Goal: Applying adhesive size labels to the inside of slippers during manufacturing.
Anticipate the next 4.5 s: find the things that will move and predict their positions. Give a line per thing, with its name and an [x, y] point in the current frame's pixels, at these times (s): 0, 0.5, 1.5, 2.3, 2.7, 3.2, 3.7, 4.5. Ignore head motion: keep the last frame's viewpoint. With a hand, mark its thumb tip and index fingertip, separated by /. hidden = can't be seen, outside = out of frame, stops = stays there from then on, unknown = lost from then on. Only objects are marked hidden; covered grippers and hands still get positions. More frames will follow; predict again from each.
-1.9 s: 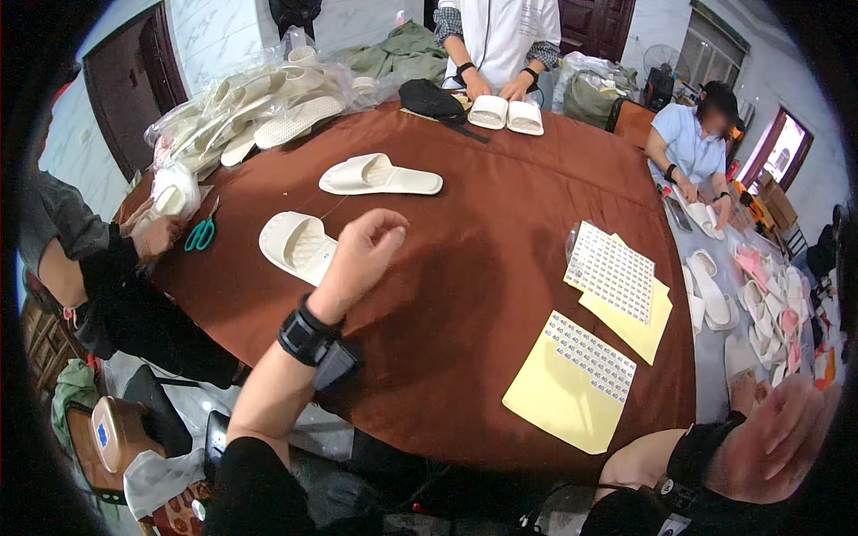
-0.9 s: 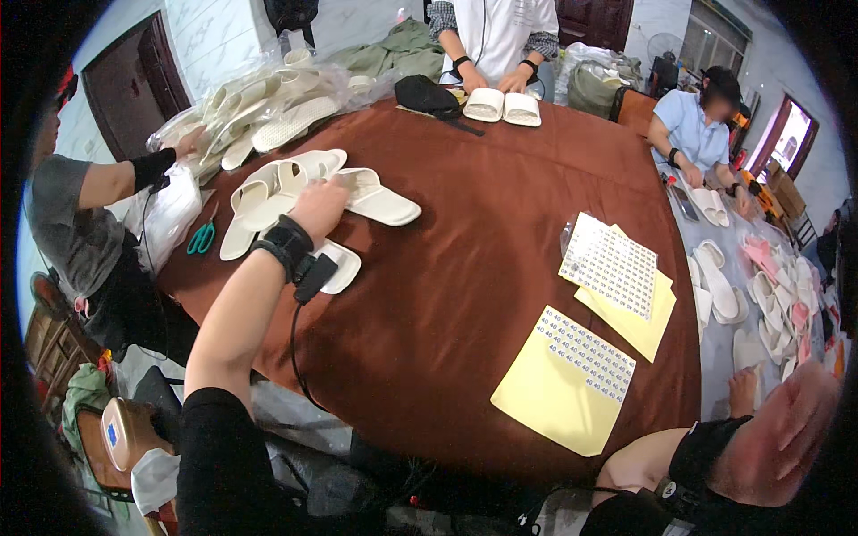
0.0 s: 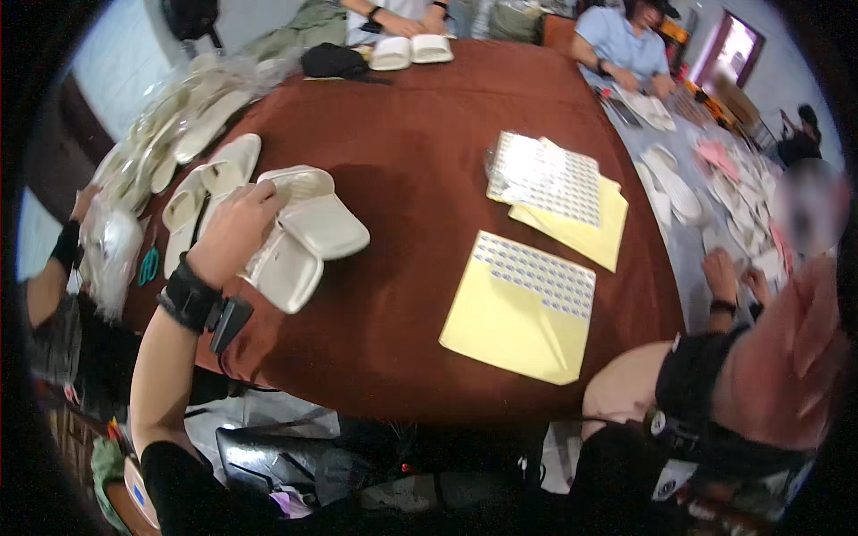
white quilted slipper (right foot): [316, 212] [427, 274] stops
white quilted slipper (left foot): [279, 261] [355, 297] [352, 268] stops
left hand: [265, 220]/[284, 198] [368, 277]/[402, 259] [384, 310]/[406, 297] [381, 312]/[403, 297] stops
right hand: [826, 309]/[817, 289] [783, 281]/[771, 256] [564, 310]/[558, 290] [561, 312]/[557, 293] [561, 312]/[555, 293] [562, 312]/[556, 293] [557, 313]/[558, 293] [563, 309]/[558, 285]

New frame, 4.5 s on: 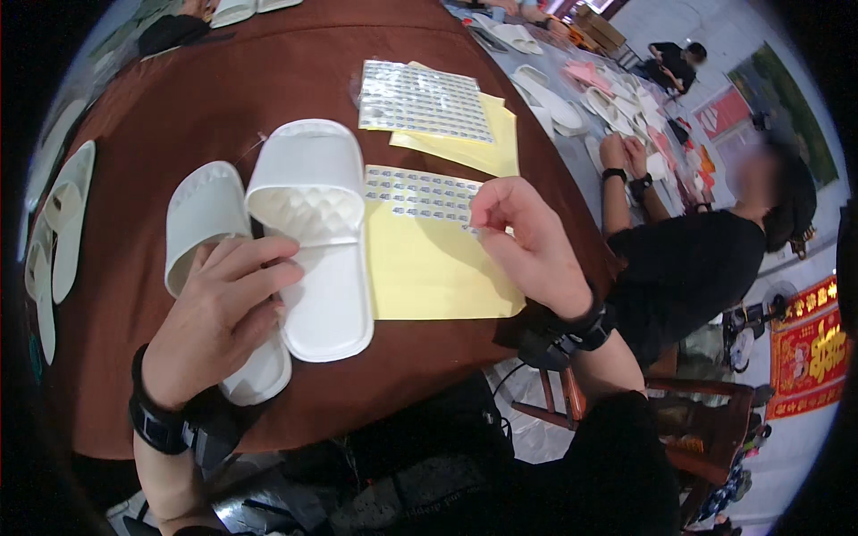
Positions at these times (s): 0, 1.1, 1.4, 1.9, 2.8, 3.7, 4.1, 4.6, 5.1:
white quilted slipper (right foot): [316, 239] [316, 239] [316, 239] [316, 239] [316, 239] [316, 239] [328, 258] [409, 137] hidden
white quilted slipper (left foot): [212, 255] [212, 255] [212, 255] [212, 255] [212, 255] [224, 283] [219, 278] [321, 111] hidden
small round size 40 sticker: [476, 230] [334, 266] [333, 267] [332, 267] [332, 267] hidden hidden hidden hidden
left hand: [268, 312]/[291, 278] [279, 311]/[295, 290] [277, 315]/[297, 290] [272, 311]/[292, 285] [177, 209]/[182, 192] [181, 208]/[182, 193] [189, 202]/[189, 188] [189, 185]/[187, 177] [192, 183]/[190, 175]
right hand: [484, 236]/[475, 210] [365, 249]/[332, 233] [368, 248]/[333, 234] [375, 228]/[347, 216] [360, 222]/[340, 190] [296, 228]/[234, 231] [287, 223]/[255, 226] [419, 86]/[396, 72] [584, 91]/[578, 73]

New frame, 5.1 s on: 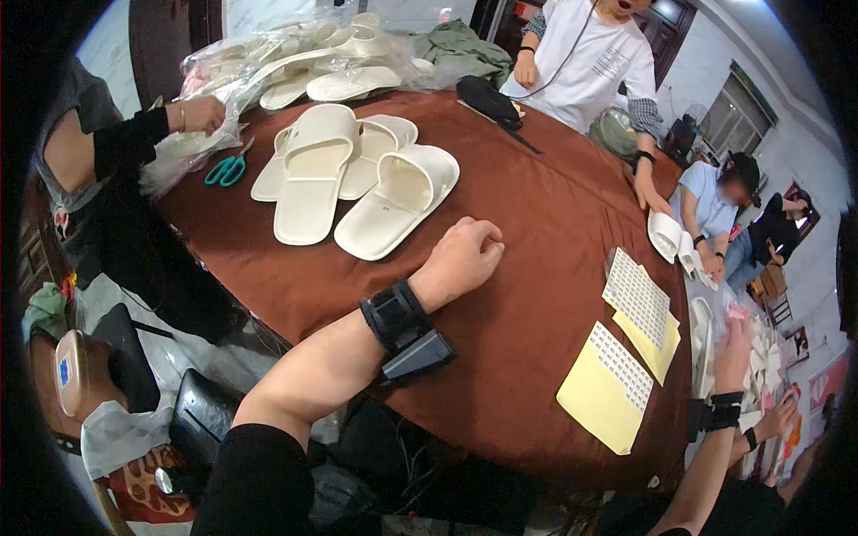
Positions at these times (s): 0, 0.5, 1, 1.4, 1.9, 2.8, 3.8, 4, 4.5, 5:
cream slipper (right foot): [397, 201] [397, 201] [397, 201] [397, 201] [397, 201] [397, 201] [424, 212] [481, 265] [560, 372] [560, 372]
cream slipper (left foot): [315, 173] [315, 173] [315, 173] [315, 173] [315, 173] [339, 162] [380, 163] [419, 207] [478, 333] [472, 330]
left hand: [498, 245]/[494, 237] [481, 232]/[480, 222] [464, 236]/[463, 227] [448, 237]/[449, 232] [379, 251]/[380, 222] [331, 201]/[307, 178] [397, 202]/[396, 184] [440, 252]/[447, 229] [486, 357]/[506, 327] [434, 396]/[448, 362]
right hand: [729, 336]/[731, 321] [641, 324]/[639, 310] [608, 325]/[603, 316] [605, 320]/[601, 312] [617, 302]/[608, 298] [614, 312]/[608, 306] [612, 318]/[607, 313] [619, 311]/[614, 304] [627, 305]/[621, 296] [696, 324]/[690, 309]

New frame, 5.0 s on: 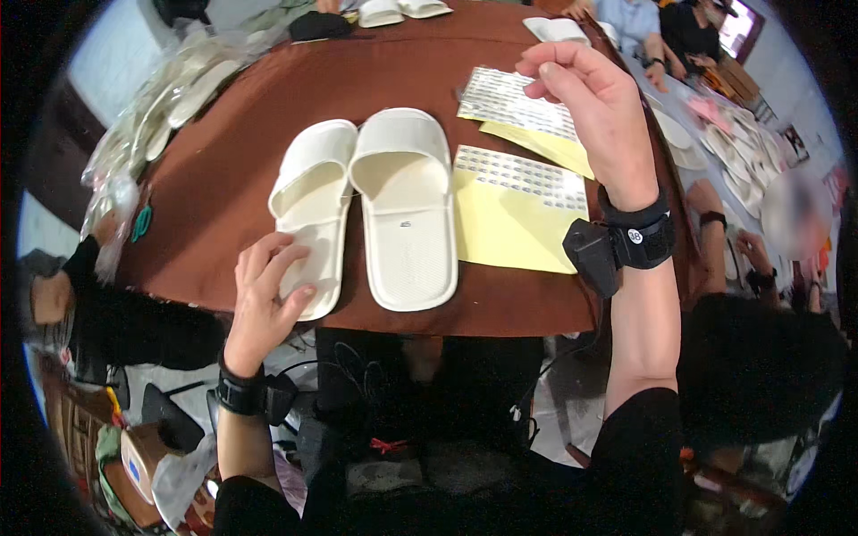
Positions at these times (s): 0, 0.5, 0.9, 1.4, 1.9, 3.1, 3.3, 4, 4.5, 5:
small round size 40 sticker: hidden [549, 200] [549, 204] [549, 204] [549, 205] [559, 207] [564, 205] [407, 207] [334, 237] [336, 237]
right hand: [543, 73]/[526, 63] [560, 203]/[551, 193] [554, 210]/[550, 196] [555, 208]/[547, 189] [554, 209]/[546, 187] [563, 212]/[557, 186] [574, 206]/[565, 179] [424, 205]/[391, 178] [340, 212]/[324, 204] [345, 211]/[329, 204]

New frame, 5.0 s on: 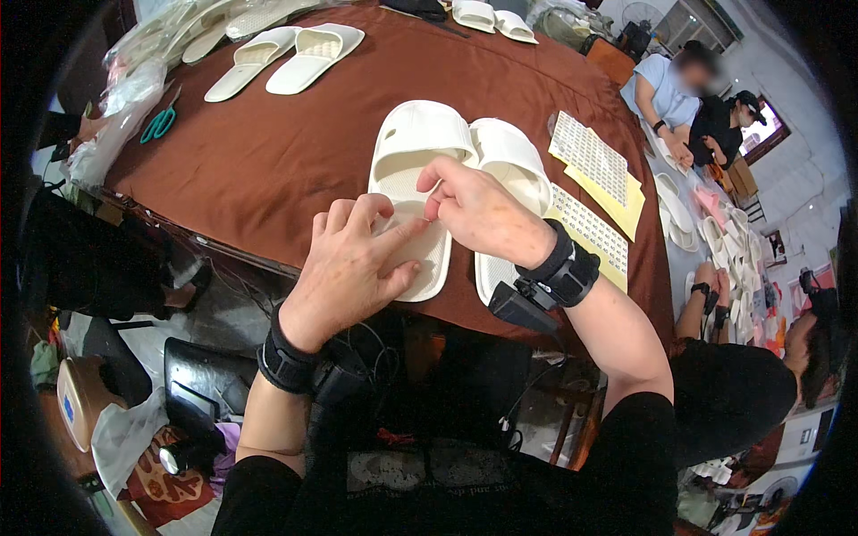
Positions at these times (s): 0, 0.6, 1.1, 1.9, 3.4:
left hand: [403, 269]/[419, 225] [402, 270]/[418, 229] [401, 268]/[414, 228] [403, 269]/[410, 229] outside
right hand: [448, 200]/[429, 186] [455, 211]/[435, 196] [461, 243]/[438, 221] [460, 267]/[439, 247] [560, 233]/[544, 228]

